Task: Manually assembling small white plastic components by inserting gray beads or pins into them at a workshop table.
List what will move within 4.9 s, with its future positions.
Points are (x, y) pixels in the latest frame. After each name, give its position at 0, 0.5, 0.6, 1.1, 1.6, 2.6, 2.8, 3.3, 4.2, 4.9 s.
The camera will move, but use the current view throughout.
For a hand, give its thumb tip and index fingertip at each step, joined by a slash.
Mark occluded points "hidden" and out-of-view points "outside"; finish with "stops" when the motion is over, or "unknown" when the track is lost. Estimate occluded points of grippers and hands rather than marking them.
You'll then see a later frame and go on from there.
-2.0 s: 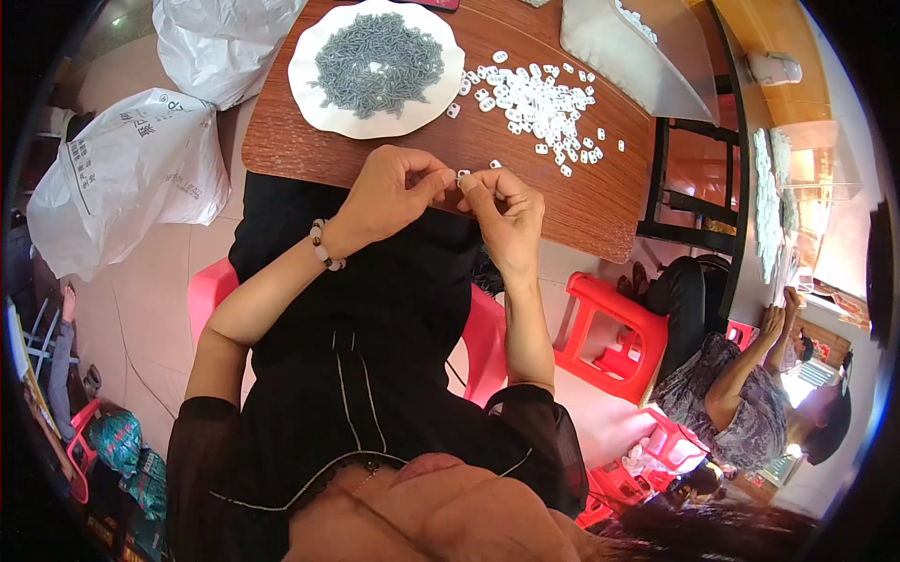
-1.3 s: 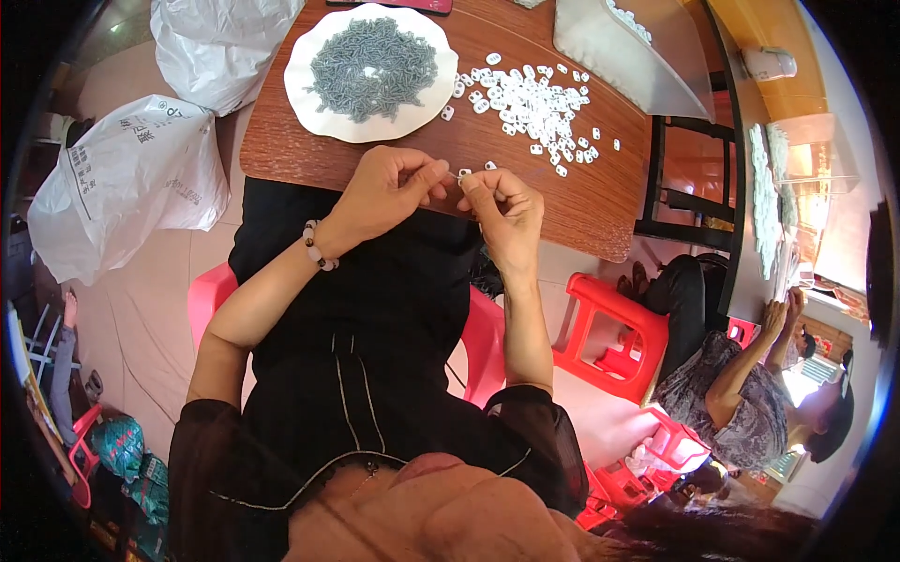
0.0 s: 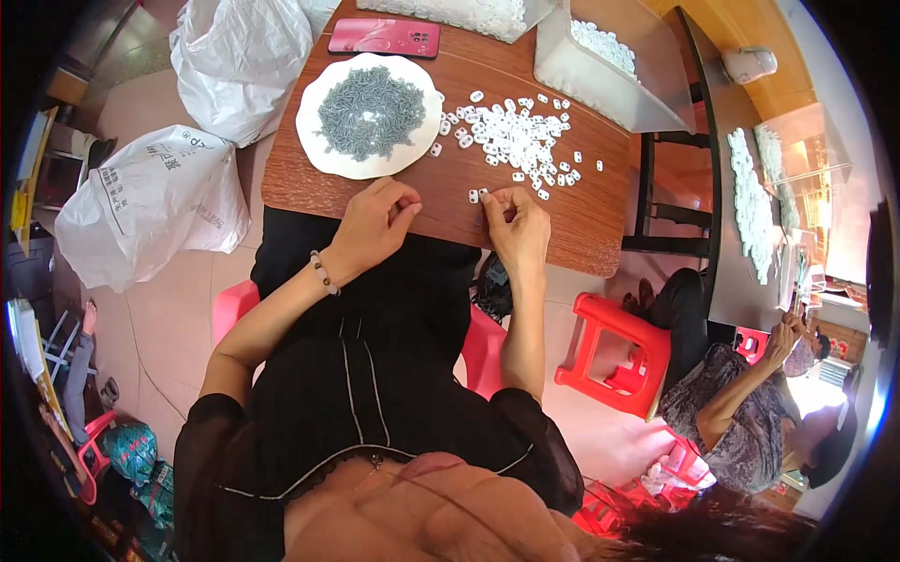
small white plastic piece: hidden hidden hidden hidden hidden (513, 175) (504, 172) (499, 167) hidden (422, 199)
left hand: (416, 208)/(414, 201) (414, 210)/(411, 206) (412, 211)/(410, 208) (411, 208)/(408, 205) (405, 227)/(416, 240) (415, 215)/(414, 223) (415, 214)/(414, 222) (413, 215)/(413, 222) (397, 195)/(404, 202) (405, 196)/(410, 199)
right hand: (492, 197)/(497, 204) (434, 165)/(438, 158) (434, 160)/(437, 155) (440, 166)/(443, 162) (413, 228)/(414, 225) (520, 182)/(526, 179) (508, 179)/(517, 176) (502, 172)/(510, 167) (423, 213)/(427, 203) (420, 206)/(422, 202)

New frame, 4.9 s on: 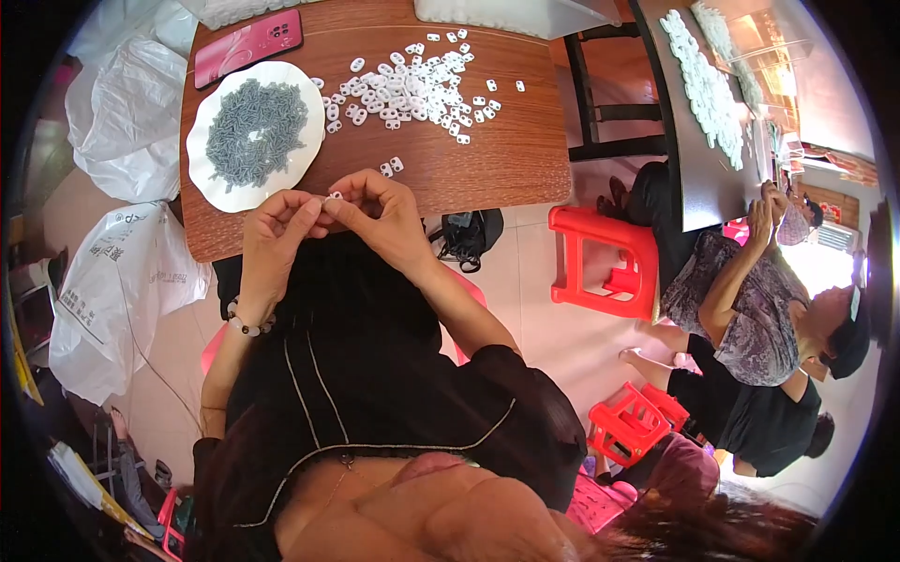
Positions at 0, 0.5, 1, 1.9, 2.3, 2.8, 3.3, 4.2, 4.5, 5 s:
small white plastic piece: (335, 197) (353, 177) (353, 186) (346, 196) (347, 194) (346, 197) (344, 199) (350, 188) stops
left hand: (314, 204)/(322, 203) (319, 201)/(328, 201) (325, 203)/(330, 202) (331, 204)/(333, 207) (333, 206)/(336, 207) (332, 206)/(336, 208) (335, 208)/(335, 210) (324, 190)/(339, 198) (330, 195)/(341, 197) (337, 198)/(343, 199)
right hand: (334, 206)/(337, 199) (350, 184)/(351, 179) (357, 193)/(353, 183) (351, 199)/(353, 201) (352, 198)/(352, 201) (351, 200)/(354, 204) (350, 203)/(353, 207) (356, 190)/(356, 199) stops

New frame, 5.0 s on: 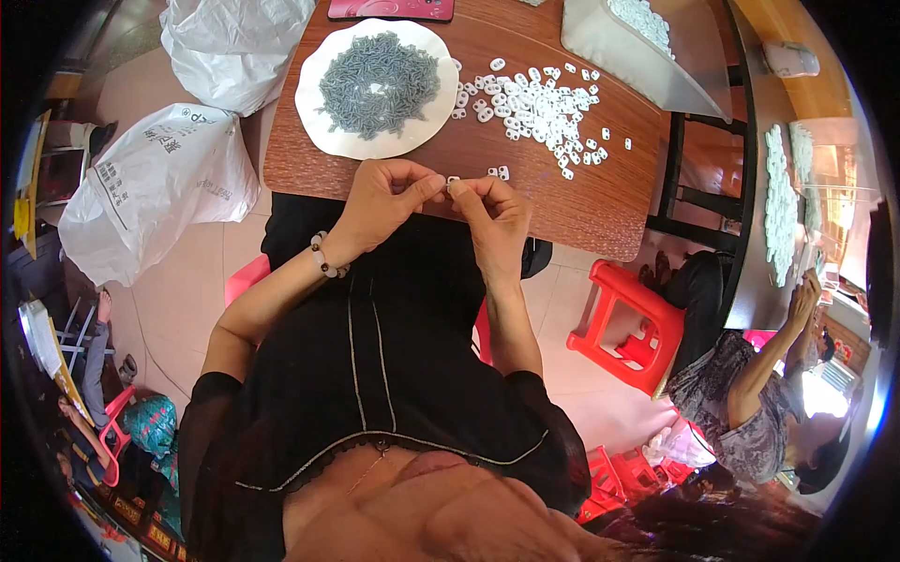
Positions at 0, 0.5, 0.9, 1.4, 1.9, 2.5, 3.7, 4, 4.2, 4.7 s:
small white plastic piece: (453, 181) (450, 180) (458, 174) (477, 174) (490, 171) (501, 168) (512, 170) (515, 170) (512, 169) (507, 168)
small white plastic piece: hidden hidden hidden hidden hidden (482, 109) (487, 130) (474, 137) (466, 140) (453, 159)
left hand: (441, 182)/(444, 185) (440, 181)/(440, 184) (435, 167)/(445, 181) (404, 146)/(411, 140) (382, 98)/(384, 89) (480, 117)/(481, 101) (484, 127)/(496, 121) (474, 132)/(481, 128) (459, 134)/(472, 133) (443, 161)/(459, 152)
right hand: (458, 186)/(454, 193) (456, 186)/(453, 194) (464, 179)/(457, 185) (480, 179)/(474, 184) (495, 175)/(486, 180) (506, 172)/(498, 176) unknown

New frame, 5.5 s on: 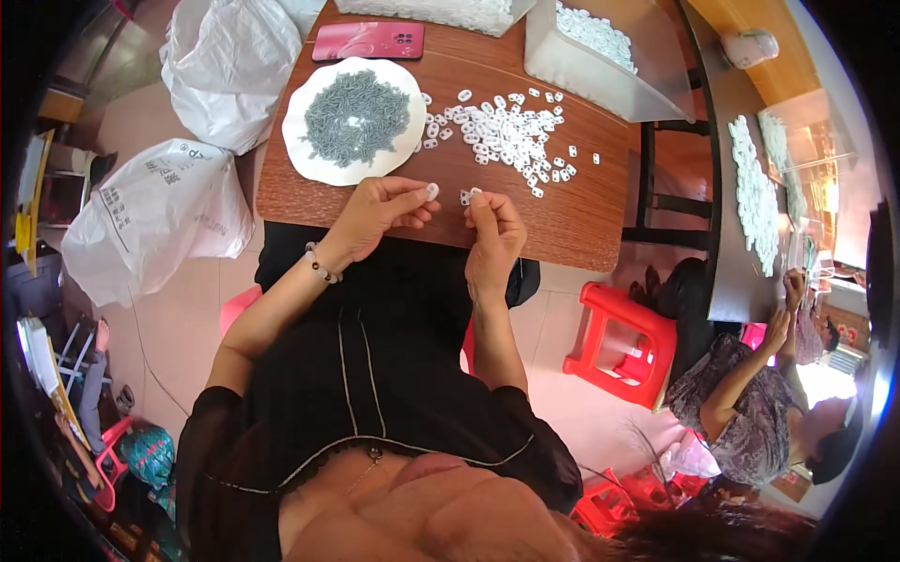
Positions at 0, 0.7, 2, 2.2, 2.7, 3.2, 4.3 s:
small white plastic piece: (475, 192) (468, 195) (469, 195) (459, 198) (454, 201) stops
left hand: (423, 192)/(435, 190) (451, 232)/(454, 238) (432, 199)/(444, 196) (419, 191)/(431, 186) (421, 196)/(432, 191) stops
right hand: (480, 198)/(473, 201) (471, 202)/(469, 202) (473, 201)/(467, 202) (463, 203)/(456, 206) (459, 205)/(454, 208) stops

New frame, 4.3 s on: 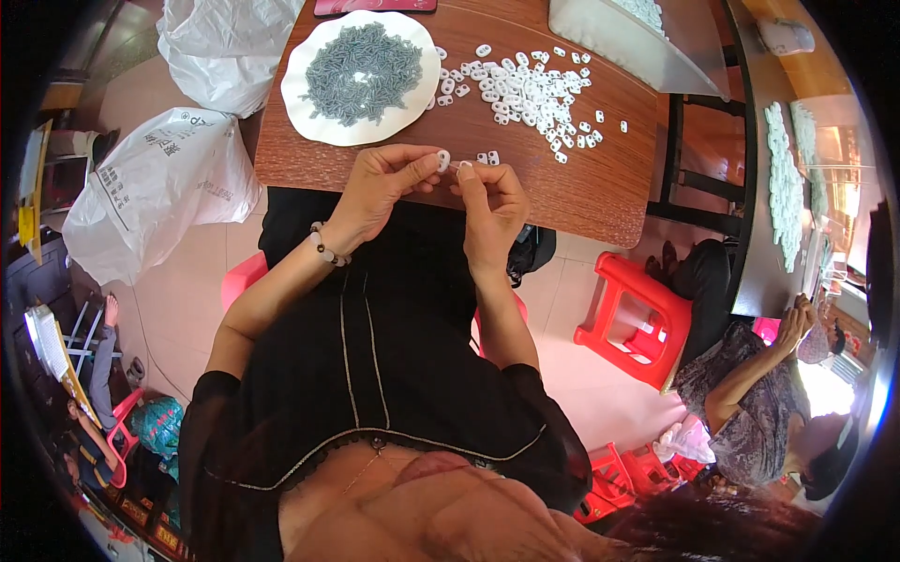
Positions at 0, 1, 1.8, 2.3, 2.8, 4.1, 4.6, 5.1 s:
small white plastic piece: (465, 166) (457, 180) (457, 185) (457, 203) (458, 207) (459, 212) (461, 212) (468, 180)
small white plastic piece: (443, 160) (447, 175) (447, 179) (453, 194) (456, 199) (456, 206) (459, 207) (467, 177)
left hand: (432, 162)/(440, 155) (437, 173)/(448, 168) (441, 176)/(446, 179) (447, 193)/(447, 202) (450, 197)/(449, 209) (450, 205)/(457, 216) (451, 209)/(463, 210) (453, 173)/(464, 194)
right hand: (467, 170)/(464, 175) (454, 190)/(458, 191) (451, 195)/(458, 201) (452, 216)/(441, 165) (457, 223)/(439, 176) (455, 222)/(443, 186) (453, 220)/(444, 188) (489, 192)/(457, 153)

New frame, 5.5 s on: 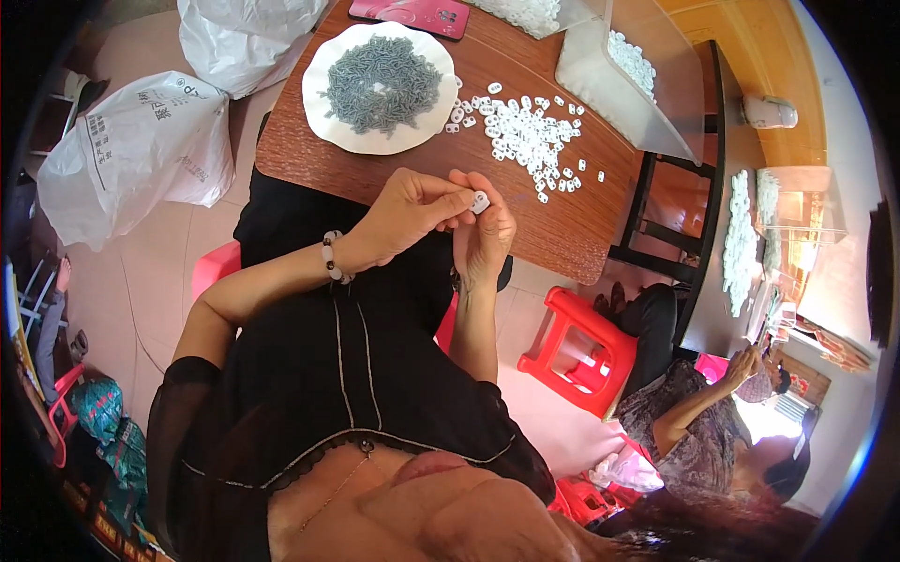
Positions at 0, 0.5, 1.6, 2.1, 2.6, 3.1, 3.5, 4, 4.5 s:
left hand: (470, 197)/(477, 212) (483, 201)/(487, 220) (472, 196)/(482, 211) (465, 193)/(476, 205) (438, 174)/(444, 187) (437, 177)/(443, 190) (434, 179)/(441, 190) (441, 195)/(447, 206) (386, 119)/(390, 98)
right hand: (501, 214)/(470, 177) (508, 210)/(481, 185) (523, 211)/(479, 178) (473, 202)/(469, 180) (675, 102)/(679, 90) (579, 119)/(576, 120) (521, 148)/(523, 136) (488, 150)/(488, 139) (463, 136)/(460, 126)

